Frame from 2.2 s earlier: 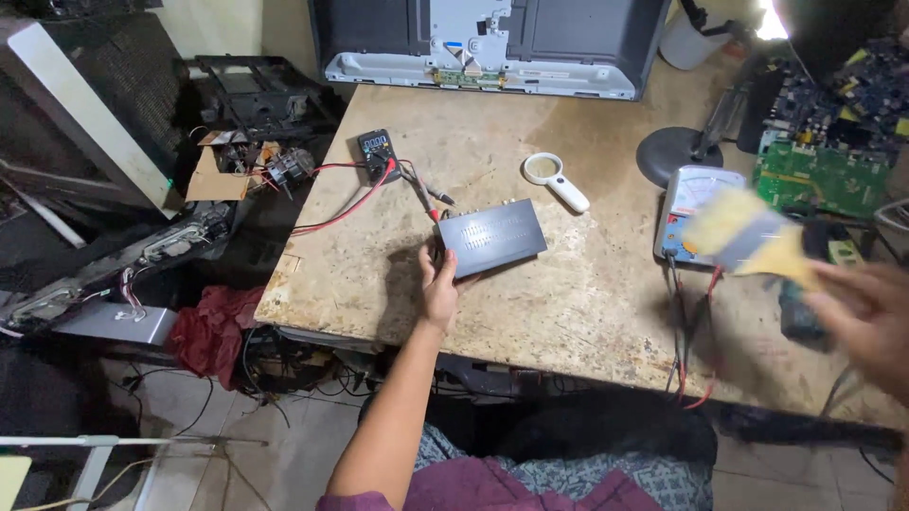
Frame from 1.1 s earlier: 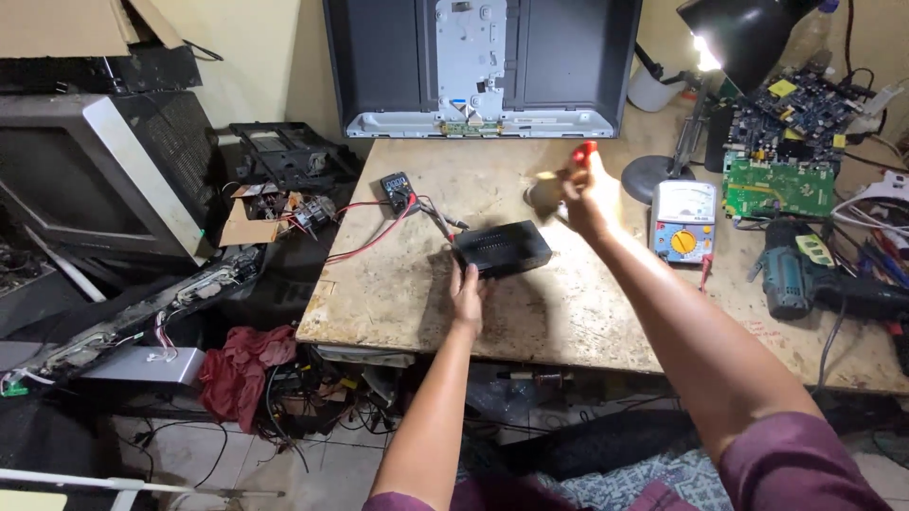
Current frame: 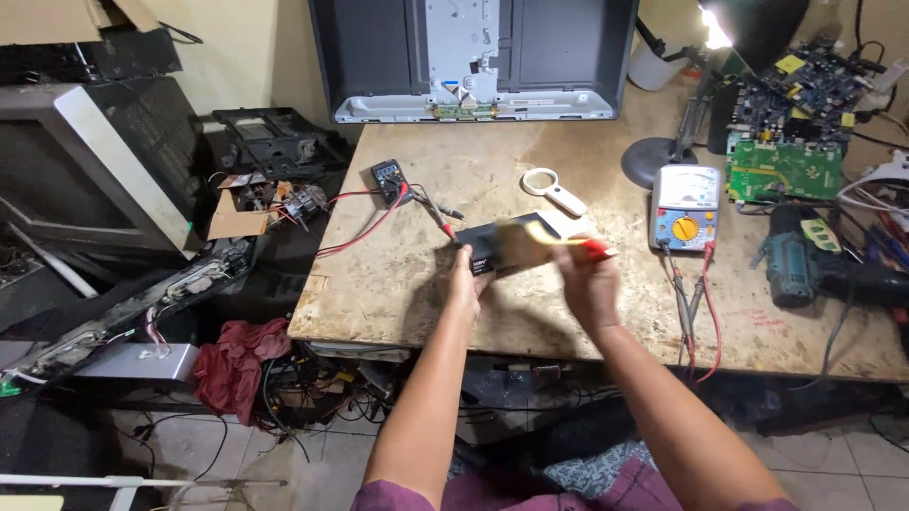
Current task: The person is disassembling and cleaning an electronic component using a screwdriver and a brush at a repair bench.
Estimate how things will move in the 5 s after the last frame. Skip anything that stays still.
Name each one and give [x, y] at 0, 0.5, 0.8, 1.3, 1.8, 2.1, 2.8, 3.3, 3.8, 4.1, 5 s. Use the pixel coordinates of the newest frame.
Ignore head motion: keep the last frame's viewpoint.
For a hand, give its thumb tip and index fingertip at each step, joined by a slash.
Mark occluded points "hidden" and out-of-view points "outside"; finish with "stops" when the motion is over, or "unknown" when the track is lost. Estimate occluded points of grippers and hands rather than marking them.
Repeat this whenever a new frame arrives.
black set-top box: [497, 244] [512, 235] [500, 235] [514, 240] [534, 248] [527, 255] [533, 259] [527, 271] [538, 290] [540, 289] [517, 275]
paintbrush with red-tipped handle: [547, 247] [536, 266] [546, 271] [550, 299] [569, 294] [600, 262] [618, 250] [618, 259] [566, 296] [507, 335] [666, 306]
left hand: [468, 245]/[467, 251] [480, 242]/[479, 252] [498, 249]/[473, 259] [487, 248]/[489, 263] [491, 269]/[520, 283] [518, 300]/[503, 283] [507, 264]/[493, 251] [494, 242]/[487, 245] [492, 275]/[494, 280] [490, 275]/[493, 277] [476, 277]/[473, 262]
right hand: [552, 252]/[562, 246] [556, 278]/[558, 276] [557, 292]/[565, 288] [568, 326]/[563, 319] [571, 290]/[573, 280] [604, 257]/[612, 248] [609, 261]/[610, 248] [611, 265]/[616, 251] [567, 321]/[569, 312] [517, 360]/[525, 350] [652, 346]/[648, 326]

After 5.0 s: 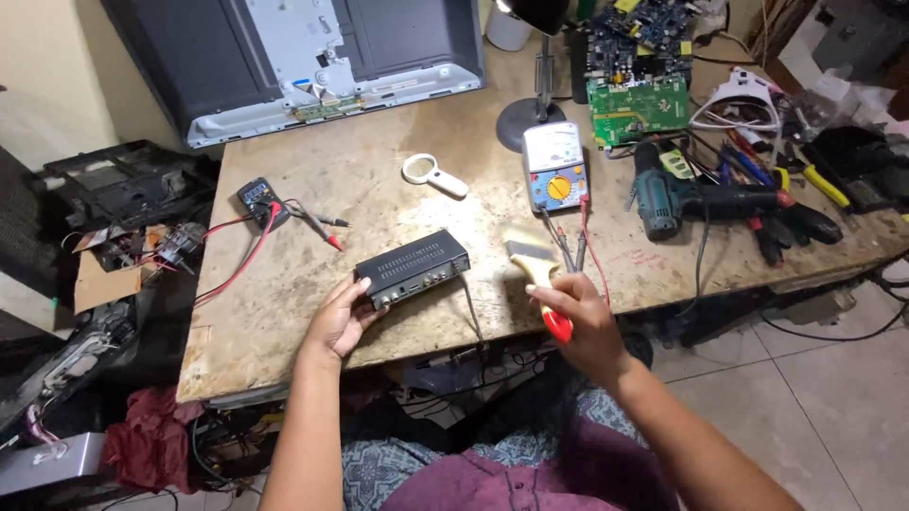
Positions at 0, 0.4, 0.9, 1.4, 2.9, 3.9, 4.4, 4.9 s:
black set-top box: [412, 268] [403, 265] [402, 272] [410, 264] [398, 269] [389, 274] stops
paintbrush with red-tipped handle: [538, 271] [527, 254] [541, 246] stops
small red and black screwdriver: [757, 227] [757, 227] [757, 227] [760, 226] [544, 310] [515, 322] [514, 329] [514, 332]
left hand: [368, 281]/[365, 266] [364, 284]/[347, 268] [356, 292]/[345, 282] [394, 292]/[374, 272] [426, 279]/[421, 246] [452, 275]/[447, 246] stops
right hand: [538, 311]/[529, 294] [541, 284]/[531, 277] [710, 257]/[709, 249] [763, 255]/[785, 254] [556, 330]/[553, 310] [517, 335]/[514, 318] [520, 341]/[514, 325] [521, 334]/[510, 331]

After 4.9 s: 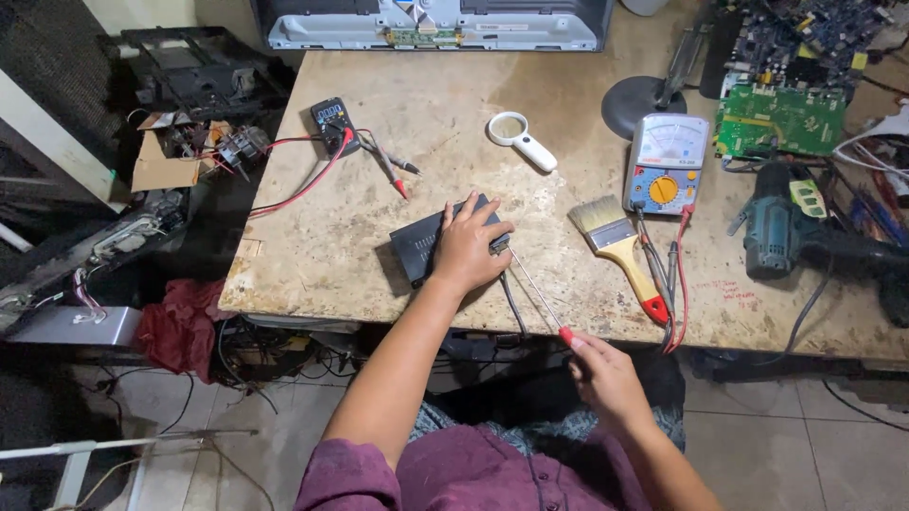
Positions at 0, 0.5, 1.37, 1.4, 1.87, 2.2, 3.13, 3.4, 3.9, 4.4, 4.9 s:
small red and black screwdriver: [565, 335] [568, 330] [571, 316] [571, 314] [604, 324] [728, 293] [692, 256] stops
long screwdriver with orange and black handle: outside outside outside outside outside outside outside outside [635, 382] [609, 373] [619, 373]
left hand: [511, 253]/[515, 232] [510, 258]/[514, 236] [516, 226]/[506, 211] [517, 225]/[506, 211] [517, 244]/[511, 216] [517, 246]/[510, 222] [510, 243]/[507, 223] [515, 240]/[508, 219] [525, 257]/[516, 217] [516, 251]/[508, 214] [515, 251]/[508, 217]
right hand: [574, 341]/[561, 333] [569, 341]/[572, 325] [571, 331]/[567, 310] [571, 330]/[569, 309] [616, 333]/[615, 315] [732, 306]/[736, 289] outside outside [677, 457]/[681, 434] [647, 442]/[653, 426] [657, 438]/[663, 418]

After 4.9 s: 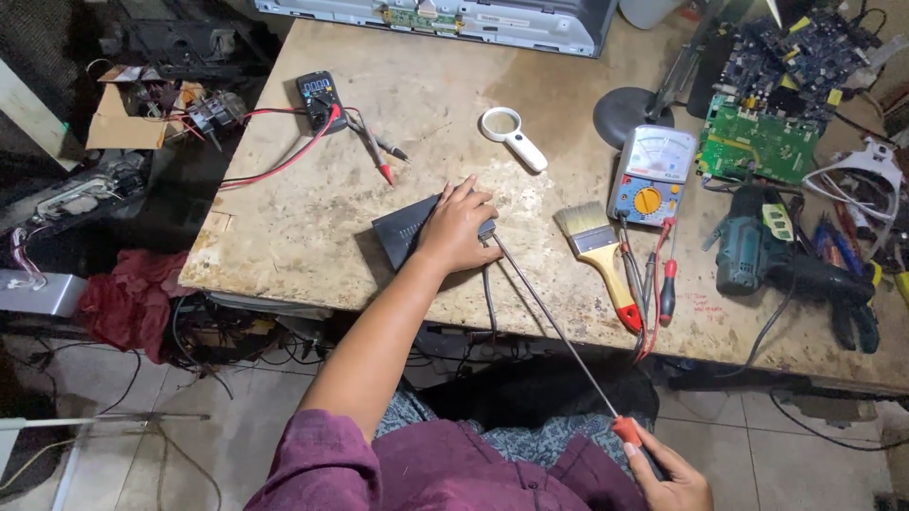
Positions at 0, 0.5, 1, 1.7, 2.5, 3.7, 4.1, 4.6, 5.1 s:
long screwdriver with orange and black handle: [592, 380] [578, 379] [576, 376] [579, 372] [586, 364] [579, 342] [573, 354] [556, 366] [571, 351]
left hand: [501, 252]/[496, 217] [499, 214]/[485, 184] [496, 211]/[482, 187] [497, 211]/[481, 187] [499, 210]/[483, 186] stops
right hand: [626, 447]/[632, 427] [621, 450]/[606, 435] [608, 447]/[615, 427] [605, 432]/[618, 403] [598, 418]/[610, 395] [594, 381]/[583, 341] [573, 366]/[573, 368] [554, 373]/[554, 376] [569, 363]/[570, 346]

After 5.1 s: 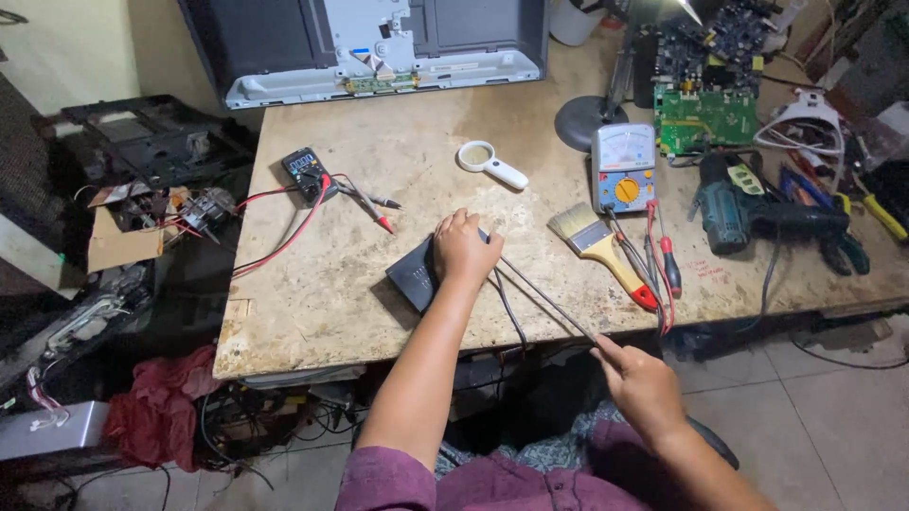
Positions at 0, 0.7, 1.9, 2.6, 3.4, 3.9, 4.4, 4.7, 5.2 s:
black set-top box: [436, 268] [438, 266] [446, 255] [455, 261] [448, 257] [458, 243] stops
long screwdriver with orange and black handle: [596, 343] [601, 342] [636, 340] [634, 394] [596, 383] [567, 405] stops
left hand: [495, 229]/[477, 216] [492, 229]/[476, 216] [472, 253]/[485, 263] [520, 213]/[509, 195] [434, 315]/[420, 270] [454, 303]/[429, 254] stops
right hand: [598, 356]/[593, 339] [601, 349]/[598, 338] [629, 345]/[628, 331] [648, 413]/[637, 405] [589, 442]/[579, 400] [603, 459]/[589, 416] [595, 457]/[580, 414] stops

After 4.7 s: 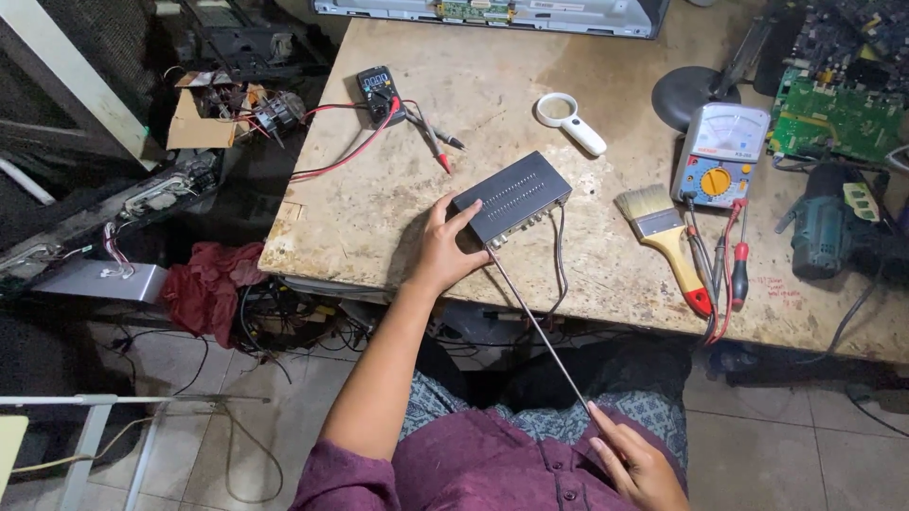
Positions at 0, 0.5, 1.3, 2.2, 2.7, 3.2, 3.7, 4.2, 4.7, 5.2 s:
long screwdriver with orange and black handle: [579, 393] [582, 394] [584, 387] [597, 389] [602, 386] [608, 367] stops
left hand: [488, 255]/[480, 204] [489, 253]/[480, 204] [484, 250]/[481, 203] [488, 207]/[463, 194] [489, 209]/[460, 198] [490, 212]/[460, 200] [491, 213]/[462, 202] stops
right hand: [595, 446]/[591, 401] [597, 445]/[593, 400] [609, 445]/[599, 407] [627, 449]/[617, 402] [608, 415]/[613, 408] [608, 382]/[619, 389] [612, 373]/[618, 381] [599, 374]/[602, 377] [595, 370]/[598, 356] [599, 368]/[599, 354]

